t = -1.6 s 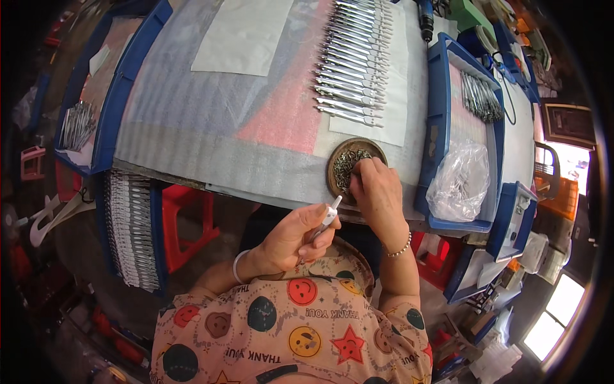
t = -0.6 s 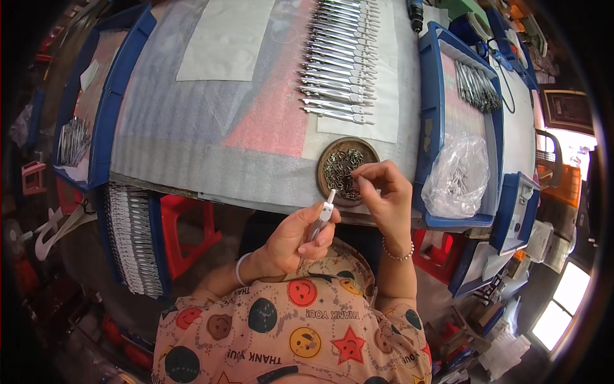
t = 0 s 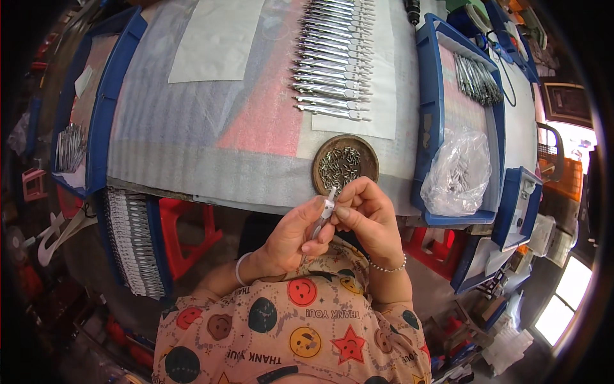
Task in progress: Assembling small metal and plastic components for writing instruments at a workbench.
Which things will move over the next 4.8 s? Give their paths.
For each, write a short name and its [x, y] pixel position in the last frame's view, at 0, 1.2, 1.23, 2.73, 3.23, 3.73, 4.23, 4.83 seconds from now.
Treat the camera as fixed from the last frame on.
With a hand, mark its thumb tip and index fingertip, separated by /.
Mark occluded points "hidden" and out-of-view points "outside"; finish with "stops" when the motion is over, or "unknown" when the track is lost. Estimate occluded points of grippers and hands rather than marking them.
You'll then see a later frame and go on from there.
metal drawing compass with white head: [322, 217] [323, 219] [322, 220] [332, 236] [314, 238] [304, 227] [327, 109] [332, 111]
left hand: [315, 198]/[331, 217] [322, 205]/[337, 214] [322, 205]/[337, 214] [335, 211]/[348, 233] [313, 189]/[345, 207] [297, 174]/[343, 207] [265, 195]/[295, 188] [282, 206]/[305, 200]
right hand: [341, 210]/[344, 201] [333, 212]/[333, 206] [333, 212]/[333, 205] [378, 161]/[368, 180] [342, 230]/[333, 212] [346, 223]/[341, 212] [354, 112]/[351, 106] [364, 116]/[362, 105]

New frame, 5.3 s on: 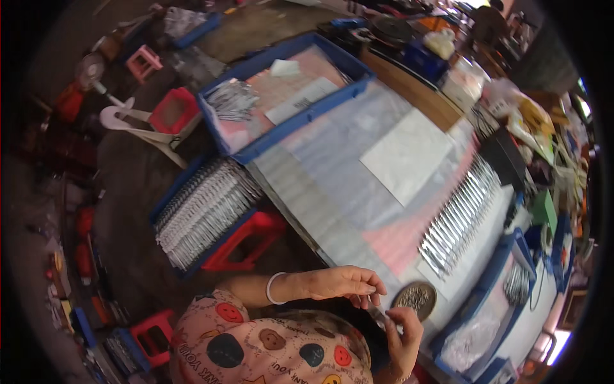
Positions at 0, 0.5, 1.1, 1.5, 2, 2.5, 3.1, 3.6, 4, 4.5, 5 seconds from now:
bunch of metal compass legs: hidden hidden hidden [247, 101] [246, 101] [238, 100] [352, 201] [360, 211] [359, 205] stops
single metal compass leg: hidden hidden hidden hidden hidden hidden hidden hidden hidden [382, 307] [385, 324]
left hand: [372, 288]/[382, 293] [254, 113]/[257, 104] [243, 117]/[248, 111] [243, 120]/[247, 111] [245, 120]/[249, 110] [242, 93]/[242, 86] [357, 212]/[362, 209] [351, 221]/[366, 207] [399, 253]/[415, 215] [373, 299]/[397, 274] [371, 323]/[374, 319]
right hand: [390, 321]/[391, 317] [363, 313]/[365, 307] [343, 317]/[342, 307] [339, 318]/[337, 307] [336, 327]/[340, 318] [329, 338]/[328, 328] [329, 334]/[332, 324] [327, 331]/[328, 321] [335, 329]/[334, 320] [396, 315]/[389, 305] [392, 326]/[390, 319]

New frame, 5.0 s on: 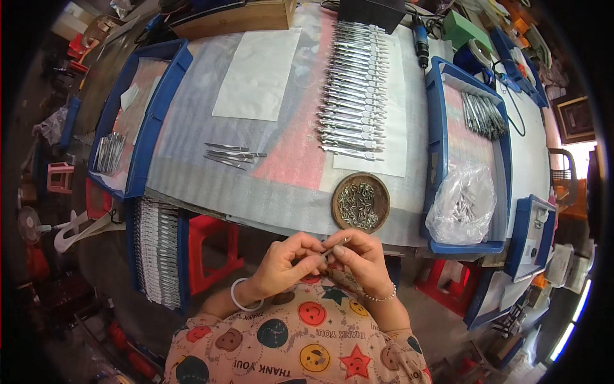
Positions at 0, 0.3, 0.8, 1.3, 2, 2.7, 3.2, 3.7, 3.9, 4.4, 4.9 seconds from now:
single metal compass leg: [331, 250] [334, 251] [330, 264] [331, 266] [336, 272] [343, 276] [356, 282] [357, 281] [355, 279] [355, 272] [357, 267]
left hand: [317, 257]/[320, 250] [328, 263]/[326, 253] [334, 261]/[332, 262] [334, 263]/[335, 264] [339, 271]/[343, 267] [348, 272]/[350, 270] [366, 279]/[363, 277] [363, 275]/[363, 275] [362, 273]/[361, 273] [356, 278]/[359, 267] [361, 275]/[353, 273]
right hand: [338, 249]/[329, 243] [343, 241]/[335, 237] [339, 242]/[332, 242] [337, 244]/[332, 245] [343, 251]/[332, 255] [350, 252]/[340, 255] [365, 264]/[356, 261] [363, 262]/[354, 260] [361, 259]/[353, 260] [360, 257]/[350, 257] [363, 253]/[357, 252]

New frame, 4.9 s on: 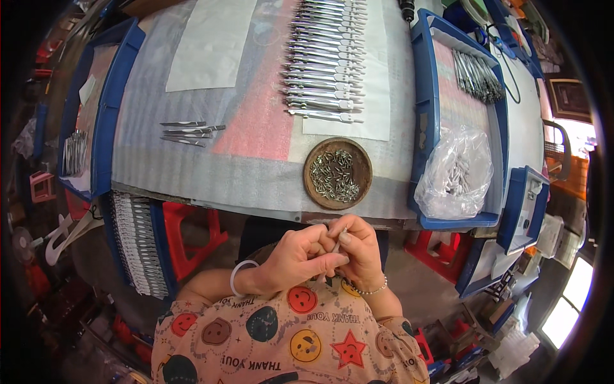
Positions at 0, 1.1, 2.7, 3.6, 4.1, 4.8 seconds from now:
single metal compass leg: [337, 249] [306, 225] [299, 233] [319, 233] [325, 235] [325, 235]
second metal compass leg: hidden hidden [457, 83] [342, 232] [336, 233] [334, 231]
left hand: [341, 258]/[333, 255] [293, 215]/[304, 214] [290, 220]/[298, 221] [316, 239]/[326, 229] [319, 244]/[323, 234] [319, 244]/[322, 237]
right hand: [343, 232]/[335, 231] [473, 123]/[473, 118] [456, 64]/[456, 62] [337, 239]/[333, 229] [328, 238]/[333, 228] [327, 238]/[331, 231]

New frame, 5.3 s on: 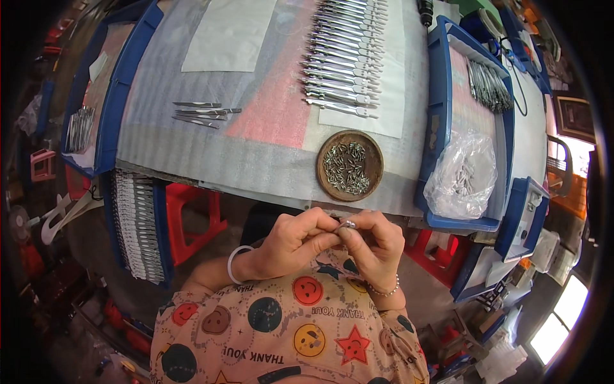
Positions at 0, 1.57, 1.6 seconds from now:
left hand: [334, 238]/[335, 230] [346, 211]/[343, 209] [346, 210]/[343, 209]
right hand: [341, 231]/[346, 223] [348, 188]/[352, 196] [349, 187]/[353, 195]

